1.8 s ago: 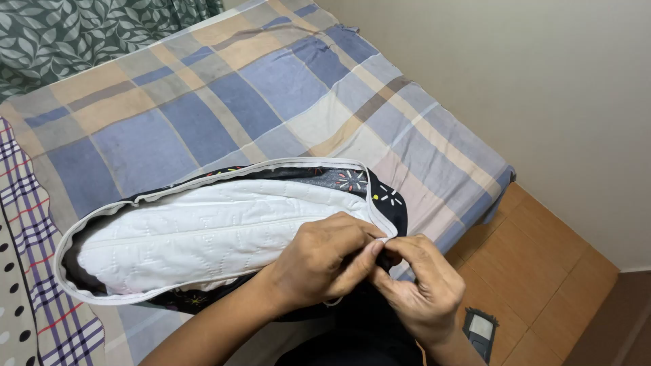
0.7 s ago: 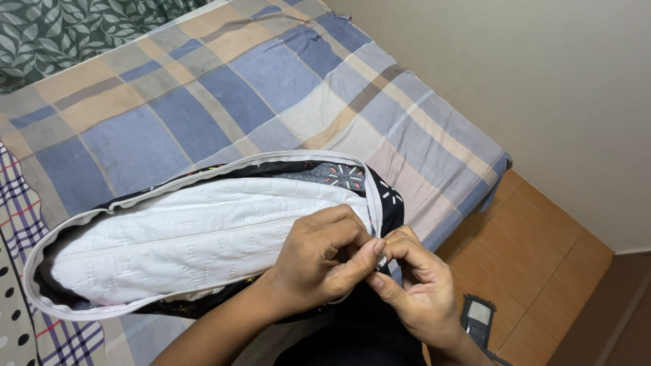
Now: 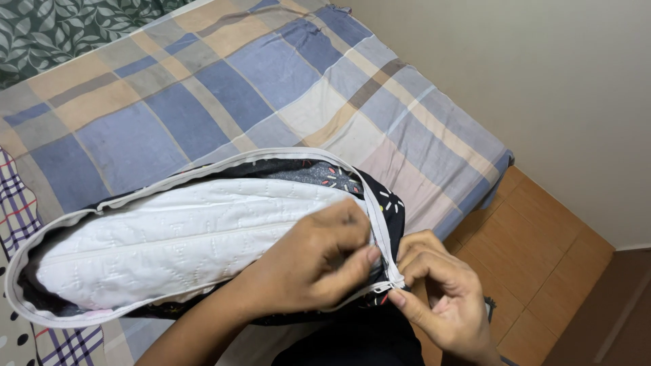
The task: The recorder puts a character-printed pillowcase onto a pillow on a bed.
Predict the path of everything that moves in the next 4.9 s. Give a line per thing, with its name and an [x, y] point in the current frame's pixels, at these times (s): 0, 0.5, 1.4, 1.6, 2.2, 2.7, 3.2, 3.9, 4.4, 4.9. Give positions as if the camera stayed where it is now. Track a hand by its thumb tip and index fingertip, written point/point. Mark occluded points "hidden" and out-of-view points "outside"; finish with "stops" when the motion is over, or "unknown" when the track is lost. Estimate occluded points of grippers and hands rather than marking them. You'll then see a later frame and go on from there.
black character-printed pillowcase: [183, 305] [194, 294] [302, 308] [313, 304] [286, 189] [278, 168] [316, 195] [312, 210] [313, 211] [323, 214]
white quilted pillow: [188, 244] [190, 234] [244, 249] [214, 258] [303, 90] [297, 51] [375, 268] [376, 284] [393, 279] [387, 287]
left hand: [376, 260]/[365, 261] [375, 243]/[380, 233] [370, 261]/[361, 232] [358, 239]/[345, 218] [224, 106]/[204, 122] [166, 74]/[149, 110] [341, 276]/[327, 268] [235, 309]/[236, 298] [273, 336]/[273, 337] [383, 299]/[378, 260]
right hand: [391, 294]/[406, 293] [414, 297]/[421, 291] [373, 243]/[376, 246] [382, 241]/[385, 245] [433, 72]/[436, 72] [520, 31]/[493, 50] [413, 234]/[411, 235] [277, 286]/[268, 273] [291, 290]/[281, 270] [393, 274]/[398, 260]

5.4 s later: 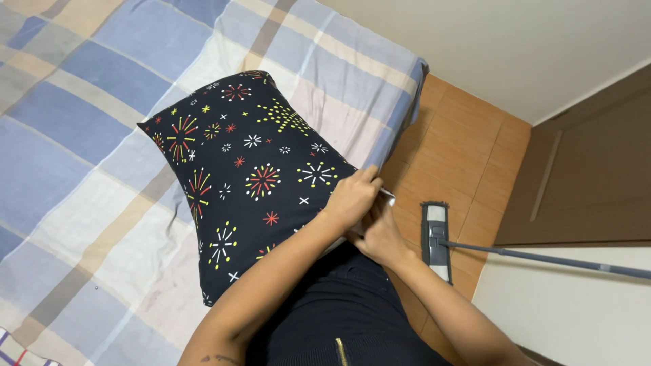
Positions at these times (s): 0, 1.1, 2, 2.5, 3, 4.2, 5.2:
black character-printed pillowcase: [259, 178] [260, 177] [274, 205] [246, 198] [150, 221] [245, 106] [230, 119]
white quilted pillow: [390, 200] [337, 236] [97, 201] [62, 155] [98, 159] [182, 191] [159, 200]
left hand: [373, 194]/[375, 190] [310, 254]/[333, 238] [227, 190]/[220, 187] [215, 116]/[202, 121] [336, 165]/[302, 107] [375, 151]/[387, 119] [378, 164]/[371, 141]
right hand: [346, 229]/[356, 195] [362, 222]/[362, 210] [356, 141]/[358, 136] [314, 100]/[324, 93] [347, 124]/[368, 128] [428, 139]/[464, 147] [387, 167]/[490, 80]

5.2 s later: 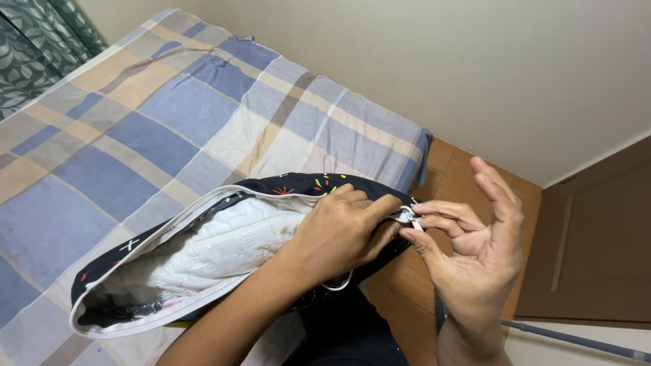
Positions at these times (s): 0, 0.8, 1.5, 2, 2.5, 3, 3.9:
black character-printed pillowcase: [285, 186] [286, 185] [285, 187] [283, 190] [283, 196] [288, 186] [334, 241]
left hand: [399, 228]/[393, 209] [399, 221]/[388, 217] [404, 222]/[377, 229] [406, 226]/[384, 237] [416, 230]/[391, 249] [384, 245]/[365, 255] [226, 239]/[203, 269]
right hand: [407, 230]/[483, 171] [409, 215]/[416, 205] [402, 219]/[413, 220] [410, 232]/[420, 237] [409, 239]/[419, 234] [475, 239]/[462, 237] [553, 188]/[540, 192]

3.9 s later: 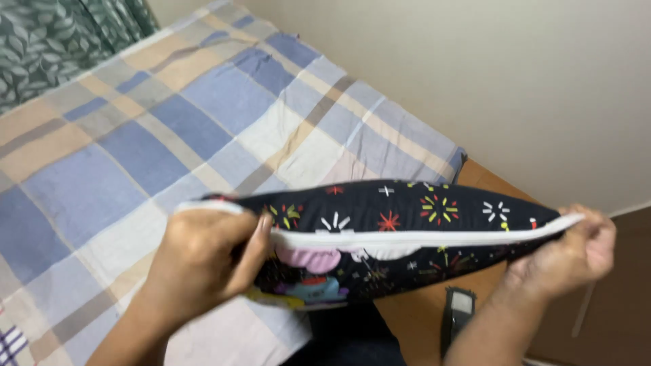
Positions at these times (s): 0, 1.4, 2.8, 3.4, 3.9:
black character-printed pillowcase: [366, 239] [247, 165] [247, 182] [254, 198] [250, 211]
left hand: [269, 225]/[245, 252] outside [186, 257]/[198, 258] [214, 287]/[215, 289] [210, 282]/[175, 284]
right hand: [597, 208]/[582, 211] [513, 53]/[487, 64] [311, 232]/[307, 227] [349, 239]/[349, 254] [351, 281]/[357, 266]

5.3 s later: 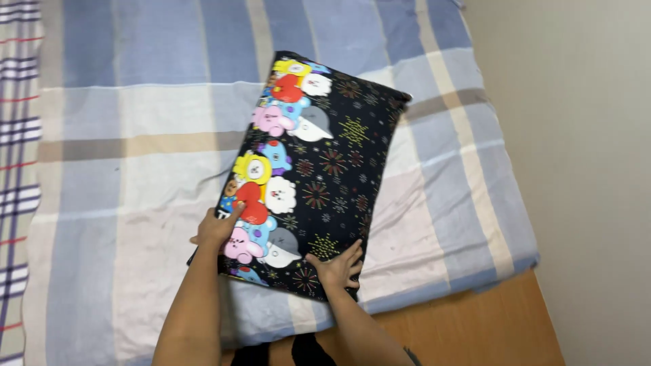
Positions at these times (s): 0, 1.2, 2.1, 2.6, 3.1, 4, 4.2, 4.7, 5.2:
black character-printed pillowcase: [305, 173] outside outside outside outside stops
left hand: [243, 205]/[216, 213] outside outside outside outside outside outside outside outside
right hand: [304, 261]/[360, 244] [37, 359]/[58, 329] outside outside outside outside outside outside outside

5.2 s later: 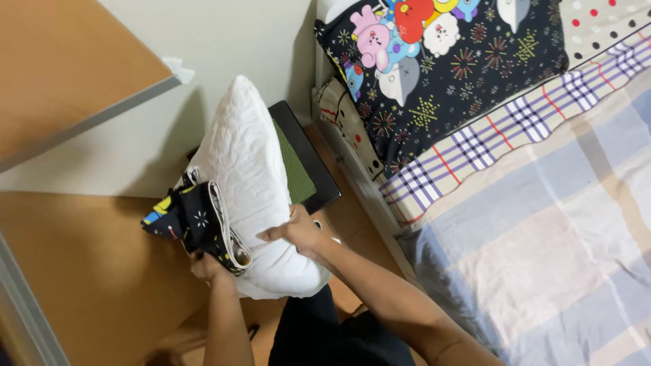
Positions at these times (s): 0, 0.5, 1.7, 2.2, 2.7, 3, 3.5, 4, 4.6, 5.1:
black character-printed pillowcase: [198, 224] [328, 163] [636, 331] [616, 261] [617, 269] [617, 274] outside outside outside outside
white quilted pillow: [254, 188] [471, 170] [532, 242] [593, 303] stops
left hand: [208, 238]/[202, 238] [317, 203]/[329, 182] [588, 306]/[592, 304] [563, 242]/[550, 223] [601, 320]/[593, 315] [590, 301]/[592, 291] [594, 296]/[593, 273] [645, 317]/outside [600, 239]/[595, 217] [556, 227]/[549, 212]
right hand: [267, 237]/[259, 218] [510, 264]/[507, 183] [557, 316]/[536, 300] [615, 311]/[626, 315] [592, 332]/[598, 323] [585, 331]/[586, 325] outside outside outside outside

